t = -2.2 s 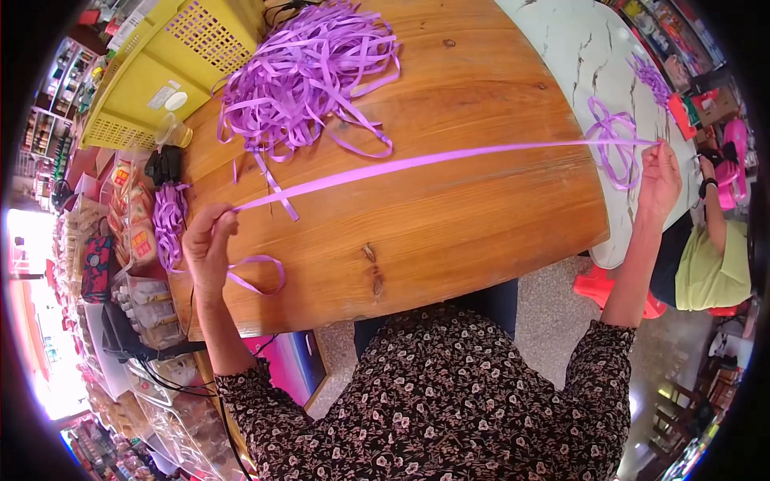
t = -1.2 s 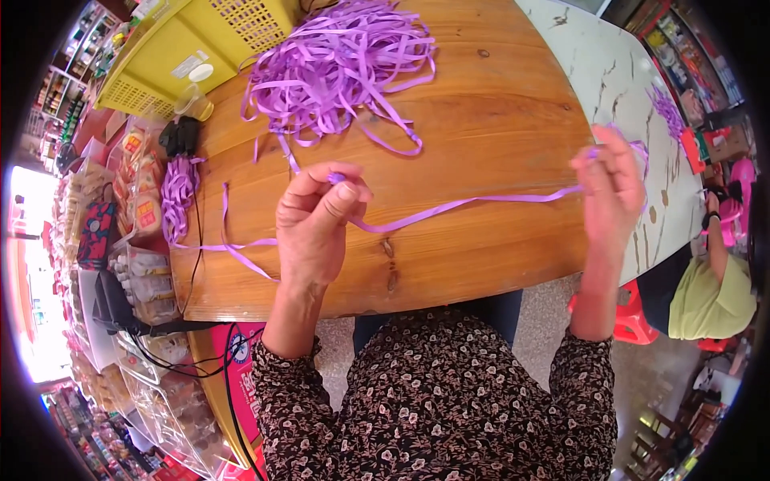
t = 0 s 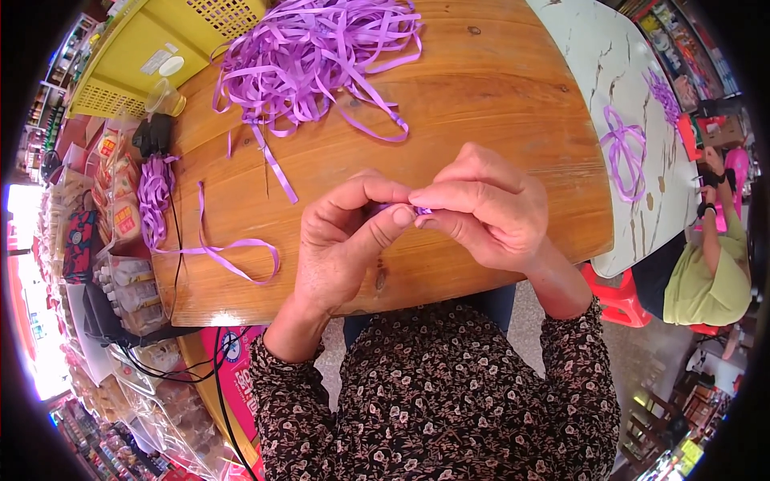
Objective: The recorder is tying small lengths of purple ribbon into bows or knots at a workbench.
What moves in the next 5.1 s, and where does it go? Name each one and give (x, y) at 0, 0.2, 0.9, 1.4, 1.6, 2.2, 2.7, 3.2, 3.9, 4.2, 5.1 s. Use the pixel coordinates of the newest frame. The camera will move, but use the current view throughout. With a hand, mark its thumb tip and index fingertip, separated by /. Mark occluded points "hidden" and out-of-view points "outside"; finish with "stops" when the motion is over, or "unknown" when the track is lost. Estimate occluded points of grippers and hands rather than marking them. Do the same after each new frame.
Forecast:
purple ribbon with clasp: (415, 210) (418, 216) (418, 202) (428, 189) (427, 188) (420, 192) (423, 202) (397, 197) (422, 187) (414, 195) (420, 192)
left hand: (405, 213)/(412, 198) (408, 218)/(411, 209) (401, 204)/(401, 190) (413, 198)/(408, 179) (416, 200)/(412, 177) (428, 204)/(423, 175) (434, 214)/(434, 192) (393, 201)/(398, 182) (401, 201)/(414, 162) (414, 217)/(403, 181) (424, 212)/(422, 175)
right hand: (422, 218)/(418, 195) (423, 220)/(423, 201) (431, 200)/(411, 166) (454, 181)/(451, 160) (448, 193)/(447, 176) (437, 199)/(430, 147) (439, 209)/(430, 139) (421, 210)/(407, 185) (444, 186)/(442, 160) (434, 196)/(430, 174) (434, 196)/(434, 179)

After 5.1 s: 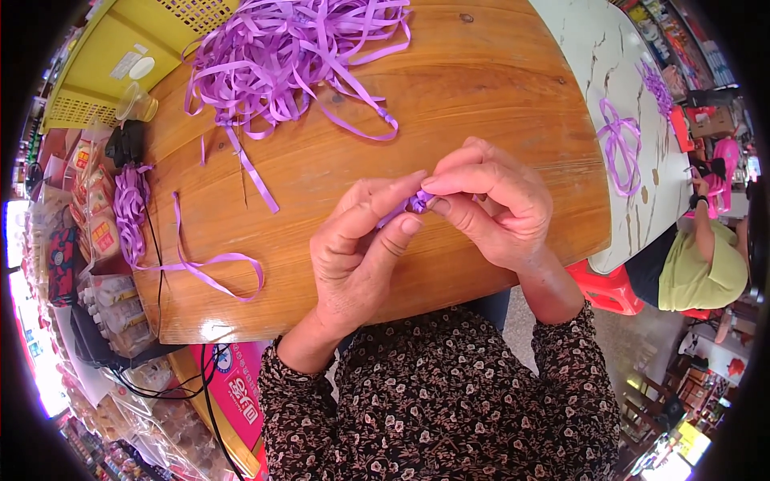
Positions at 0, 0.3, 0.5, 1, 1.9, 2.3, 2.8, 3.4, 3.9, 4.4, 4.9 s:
purple ribbon with clasp: (417, 201) (417, 195) (415, 194) (418, 198) (422, 205) (427, 215) (435, 215) (429, 202) (421, 198) (424, 204) (428, 208)
left hand: (421, 222)/(419, 182) (402, 210)/(404, 177) (401, 208)/(402, 183) (409, 208)/(409, 194) (415, 213)/(416, 207) (424, 224)/(419, 219) (448, 236)/(441, 234) (427, 219)/(427, 201) (417, 213)/(415, 197) (413, 214)/(413, 197) (409, 223)/(411, 205)
right hand: (433, 204)/(433, 187) (435, 199)/(437, 179) (435, 198)/(436, 181) (432, 196)/(433, 183) (430, 211)/(433, 197) (431, 225)/(440, 208) (426, 228)/(438, 210) (434, 210)/(423, 179) (437, 201)/(434, 185) (432, 212)/(432, 191) (433, 212)/(438, 194)

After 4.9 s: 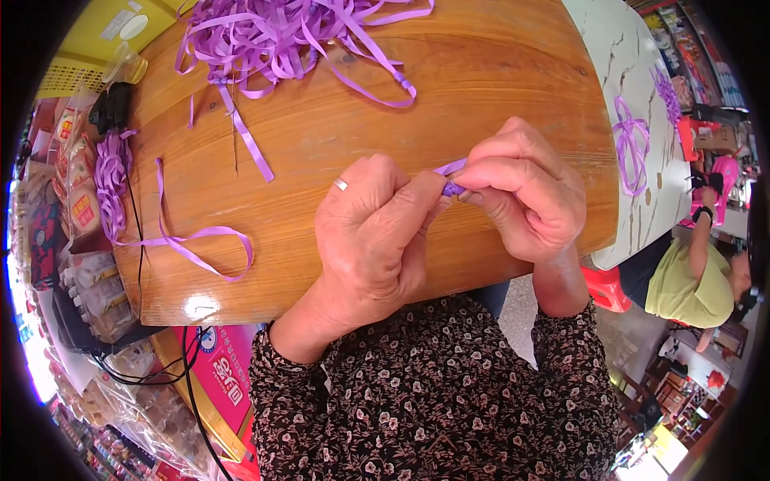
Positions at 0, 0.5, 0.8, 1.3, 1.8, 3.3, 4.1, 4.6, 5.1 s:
purple ribbon with clasp: (452, 186) (455, 193) (456, 197) (457, 184) (457, 179) (519, 204) (532, 197) (525, 205) (525, 217)
left hand: (428, 201)/(435, 181) (437, 211)/(445, 192) (443, 209)/(452, 194) (439, 191)/(444, 177) (444, 191)/(448, 175) (450, 194)/(447, 178) (414, 166)/(458, 189) (448, 186)/(460, 185) (456, 204)/(460, 190)
right hand: (457, 191)/(468, 172) (466, 201)/(473, 185) (467, 206)/(473, 187) (457, 194)/(450, 164) (466, 196)/(464, 168) (517, 165)/(454, 187) (486, 182)/(476, 153) (482, 186)/(484, 170) (485, 194)/(483, 163)

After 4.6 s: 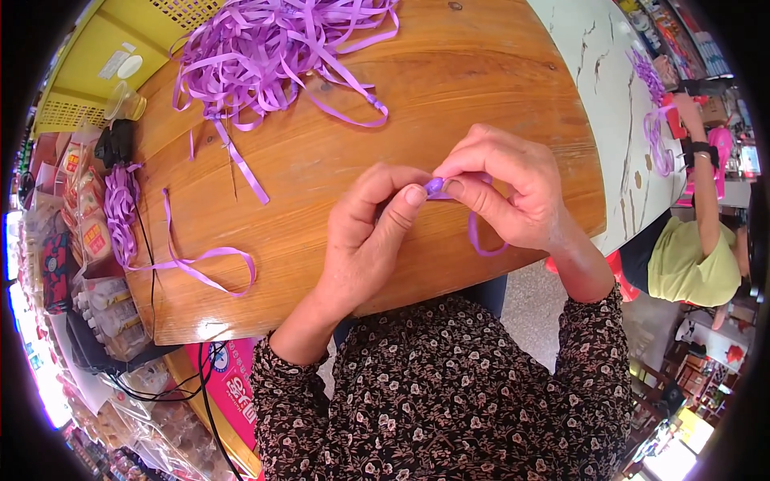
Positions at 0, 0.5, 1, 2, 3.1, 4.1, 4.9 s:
purple ribbon with clasp: (455, 195) (453, 199) (431, 219) (500, 203) (619, 151) (627, 155) (627, 155)
purple ribbon with clasp: (356, 102) (356, 102) (356, 102) (356, 102) (356, 102) (356, 102) (417, 72)
left hand: (418, 192)/(430, 191) (428, 208)/(429, 194) (417, 233)/(428, 217) (536, 210)/(539, 202) (453, 208)/(459, 200) (294, 87)/(287, 85) (405, 111)/(414, 102)
right hand: (448, 188)/(446, 173) (453, 196)/(444, 167) (450, 228)/(452, 213) (476, 257)/(464, 186) (645, 159)/(653, 153) (432, 173)/(427, 163) (471, 113)/(463, 102)

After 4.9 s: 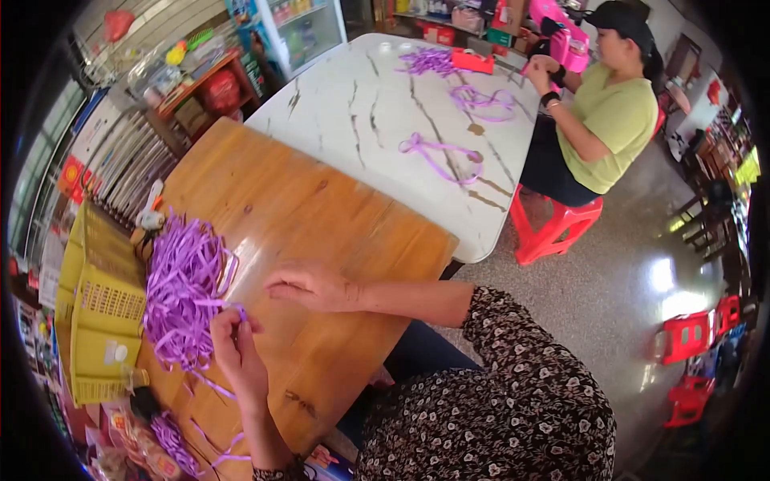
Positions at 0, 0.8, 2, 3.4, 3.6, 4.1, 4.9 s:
purple ribbon with clasp: (229, 307) (269, 293) (267, 303) (261, 337) stops
left hand: (245, 323)/(242, 318) (246, 328)/(234, 315) (239, 347)/(221, 330) (315, 309)/(318, 302) (316, 311)/(320, 302) (315, 311)/(312, 304) (305, 310)/(298, 303)
right hand: (275, 293)/(270, 289) (321, 242)/(309, 243) (360, 227)/(349, 229) (330, 294)/(317, 287) (333, 294)/(312, 289) (341, 318)/(335, 315) (317, 306)/(297, 291)

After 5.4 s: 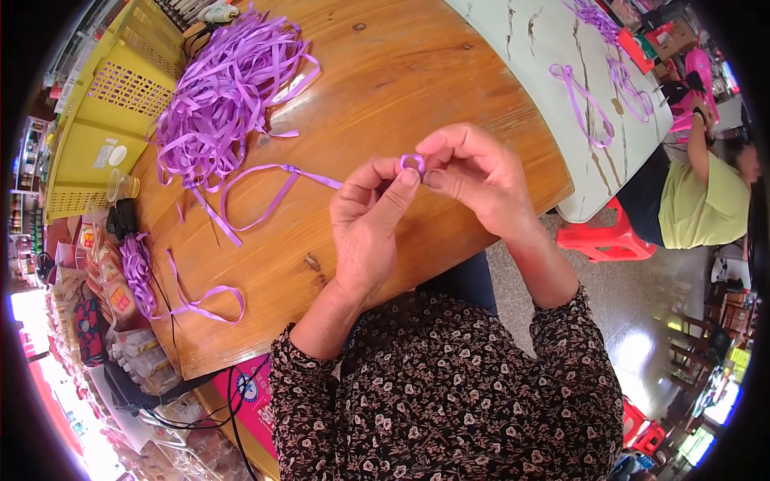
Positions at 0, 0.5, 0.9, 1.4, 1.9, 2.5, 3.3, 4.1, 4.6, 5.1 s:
left hand: (409, 173)/(414, 167) (419, 195)/(425, 192) (418, 200)/(420, 195) (410, 183)/(405, 178) (393, 181)/(393, 175) (403, 185)/(405, 175) (406, 185)/(404, 176) (404, 191)/(401, 180) (401, 187)/(401, 182) (419, 193)/(413, 174)
right hand: (430, 179)/(422, 151) (456, 201)/(423, 183) (440, 194)/(415, 177) (425, 178)/(426, 164) (413, 178)/(413, 177) (426, 186)/(421, 174) (442, 173)/(437, 157) (453, 180)/(446, 160) (440, 185)/(435, 170) (484, 151)/(481, 135)

